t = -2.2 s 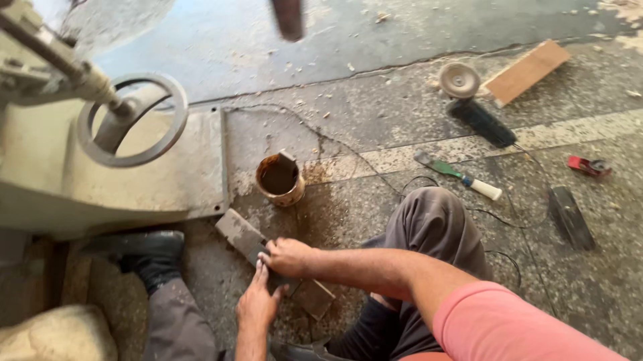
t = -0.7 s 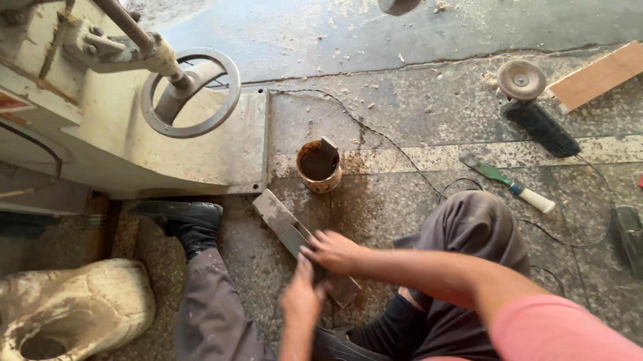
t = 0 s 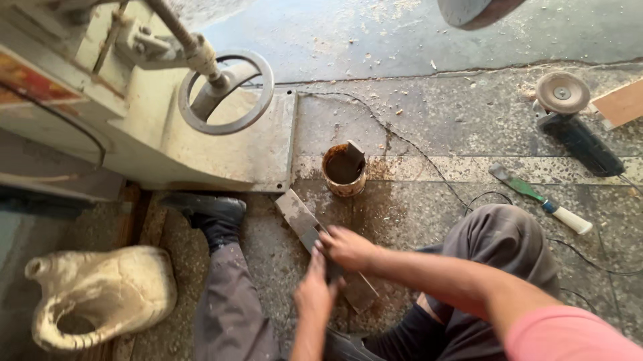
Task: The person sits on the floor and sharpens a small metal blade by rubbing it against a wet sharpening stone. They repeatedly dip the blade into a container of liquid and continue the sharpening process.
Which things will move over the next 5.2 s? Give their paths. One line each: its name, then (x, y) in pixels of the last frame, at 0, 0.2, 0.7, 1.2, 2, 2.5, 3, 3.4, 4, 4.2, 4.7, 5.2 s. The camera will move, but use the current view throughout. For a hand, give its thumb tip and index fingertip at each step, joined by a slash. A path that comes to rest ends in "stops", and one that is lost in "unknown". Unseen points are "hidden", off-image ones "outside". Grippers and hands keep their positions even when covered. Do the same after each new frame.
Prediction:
small flat metal blade: (331, 267) (332, 268) (339, 272) (351, 282) (329, 250) (337, 256) (334, 248) (333, 243) (348, 265) (347, 257) (337, 241) (332, 237)
left hand: (341, 280)/(316, 250) (343, 282)/(316, 249) (351, 289)/(324, 258) (362, 294)/(329, 260) (340, 265)/(315, 237) (344, 273)/(325, 244) (347, 267)/(320, 240) (345, 267)/(321, 241) (363, 281)/(328, 252) (356, 279)/(330, 250) (336, 248)/(316, 228) (343, 249)/(318, 231)
right hand: (334, 262)/(320, 242) (347, 278)/(324, 248) (346, 273)/(337, 257) (354, 278)/(331, 255) (331, 243)/(313, 227) (344, 258)/(324, 239) (345, 256)/(321, 234) (346, 245)/(324, 230) (352, 265)/(332, 250) (351, 260)/(331, 245) (336, 240)/(320, 229) (334, 241)/(318, 227)

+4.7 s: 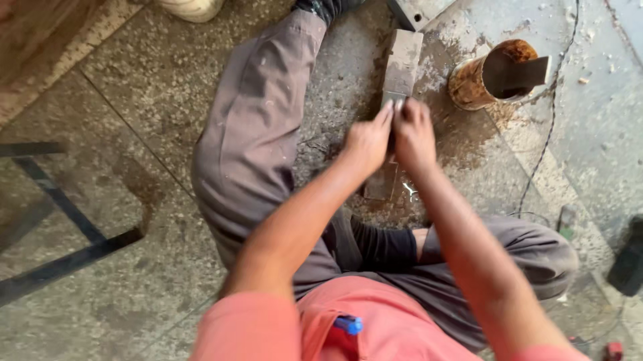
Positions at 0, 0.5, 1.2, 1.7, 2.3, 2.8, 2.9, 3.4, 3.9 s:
small flat metal blade: (393, 128) (393, 121) (380, 177) (381, 183) (397, 162) (404, 196) (407, 194) (409, 188) (509, 70)
left hand: (382, 132)/(390, 99) (386, 139)/(386, 103) (373, 186)/(375, 142) (371, 201)/(372, 161) (363, 172)/(359, 150) (405, 177)/(403, 178) (400, 173)/(402, 177) (403, 175)/(400, 181) (343, 111)/(345, 100)
right hand: (393, 128)/(395, 105) (394, 126)/(396, 101) (386, 165)/(384, 140) (384, 182)/(384, 152) (407, 166)/(401, 160) (415, 197)/(402, 189) (416, 198)/(404, 191) (394, 203)/(419, 176) (505, 81)/(516, 67)

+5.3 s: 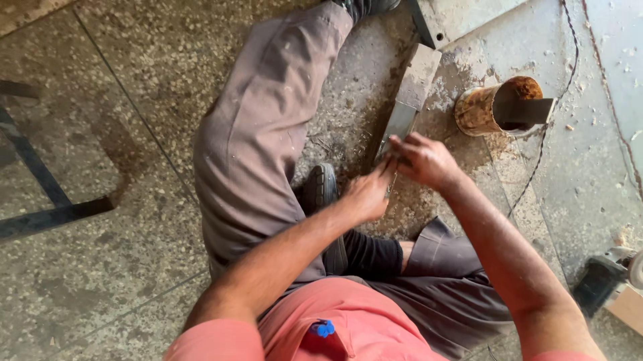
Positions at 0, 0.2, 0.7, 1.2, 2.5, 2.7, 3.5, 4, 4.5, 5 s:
small flat metal blade: (396, 160) (413, 125) (412, 129) (402, 140) (410, 128) (393, 161) (399, 150) (401, 146) (401, 134) (402, 125)
left hand: (379, 189)/(393, 146) (380, 168)/(404, 126) (381, 172)/(398, 130) (377, 180)/(395, 134) (399, 168)/(405, 123) (391, 199)/(387, 156) (382, 189)/(396, 161) (387, 183)/(385, 145) (389, 161)/(396, 124) (389, 150)/(395, 115)
right hand: (398, 156)/(395, 133) (403, 141)/(403, 117) (403, 141)/(402, 119) (400, 136)/(397, 126) (406, 135)/(405, 114) (392, 154)/(388, 146) (402, 137)/(415, 143) (405, 152)/(407, 127) (414, 141)/(401, 114) (409, 135)/(405, 102)

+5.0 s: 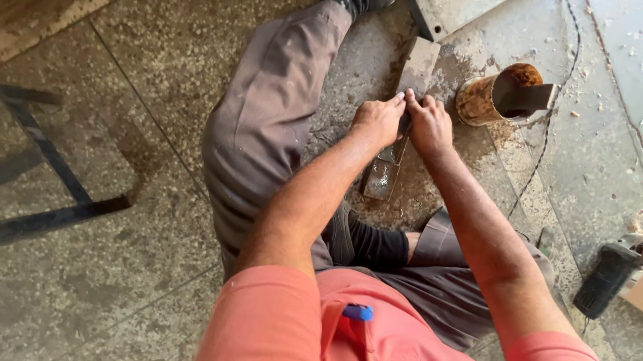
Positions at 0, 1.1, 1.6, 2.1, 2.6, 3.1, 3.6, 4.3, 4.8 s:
small flat metal blade: (405, 118) (387, 169) (386, 171) (389, 169) (393, 163) (398, 146) (406, 128) (398, 151) (406, 148)
left hand: (392, 143)/(397, 108) (375, 188)/(381, 149) (374, 187)/(380, 149) (373, 184)/(383, 150) (380, 180)/(382, 145) (385, 160)/(390, 129) (394, 163)/(395, 120) (389, 194)/(399, 162) (396, 185)/(396, 143)
right hand: (412, 128)/(407, 95) (402, 167)/(391, 134) (402, 170)/(390, 137) (403, 167)/(392, 136) (407, 164)/(396, 132) (407, 150)/(401, 118) (416, 136)/(405, 108) (409, 157)/(400, 138) (407, 155)/(401, 127)

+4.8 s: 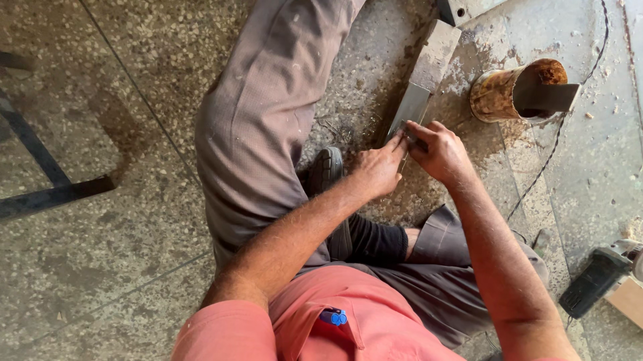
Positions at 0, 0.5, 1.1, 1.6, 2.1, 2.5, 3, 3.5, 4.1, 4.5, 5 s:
small flat metal blade: (412, 140) (407, 143) (431, 107) (434, 111) (425, 118) (428, 105) (410, 123) (399, 140) (404, 135) (398, 150) (405, 138)
left hand: (398, 178)/(401, 133) (401, 178)/(407, 130) (392, 155)/(416, 115) (399, 148)/(422, 110) (389, 151)/(415, 115) (395, 136)/(418, 102) (381, 157)/(401, 117) (375, 162)/(395, 126) (381, 163)/(399, 123) (372, 177)/(392, 136) (369, 170)/(398, 125)
right hand: (413, 148)/(409, 118) (409, 142)/(408, 116) (416, 126)/(422, 98) (420, 122)/(427, 96) (414, 127)/(419, 101) (411, 118)/(416, 96) (404, 125)/(406, 108) (397, 133)/(400, 114) (402, 131)/(402, 113) (396, 149)/(397, 125) (402, 134)/(402, 117)

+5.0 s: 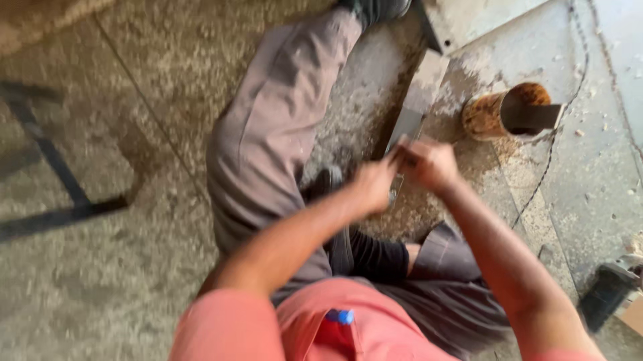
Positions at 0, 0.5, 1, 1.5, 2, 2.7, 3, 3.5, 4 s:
small flat metal blade: (403, 157) (416, 144) (422, 129) (394, 167) (402, 157) (406, 140) (390, 178) (395, 164) (399, 152)
left hand: (369, 189)/(396, 146) (387, 180)/(405, 137) (392, 166)/(411, 123) (377, 205)/(392, 178) (378, 176)/(392, 152) (388, 172)/(396, 131) (374, 193)/(383, 155) (382, 189)/(389, 143) (383, 178)/(394, 136)
right hand: (400, 153)/(399, 138) (408, 144)/(407, 129) (409, 135)/(412, 118) (397, 167)/(398, 159) (404, 147)/(414, 153) (420, 145)/(409, 121) (408, 175)/(396, 147) (412, 163)/(400, 136) (413, 156)/(402, 129)

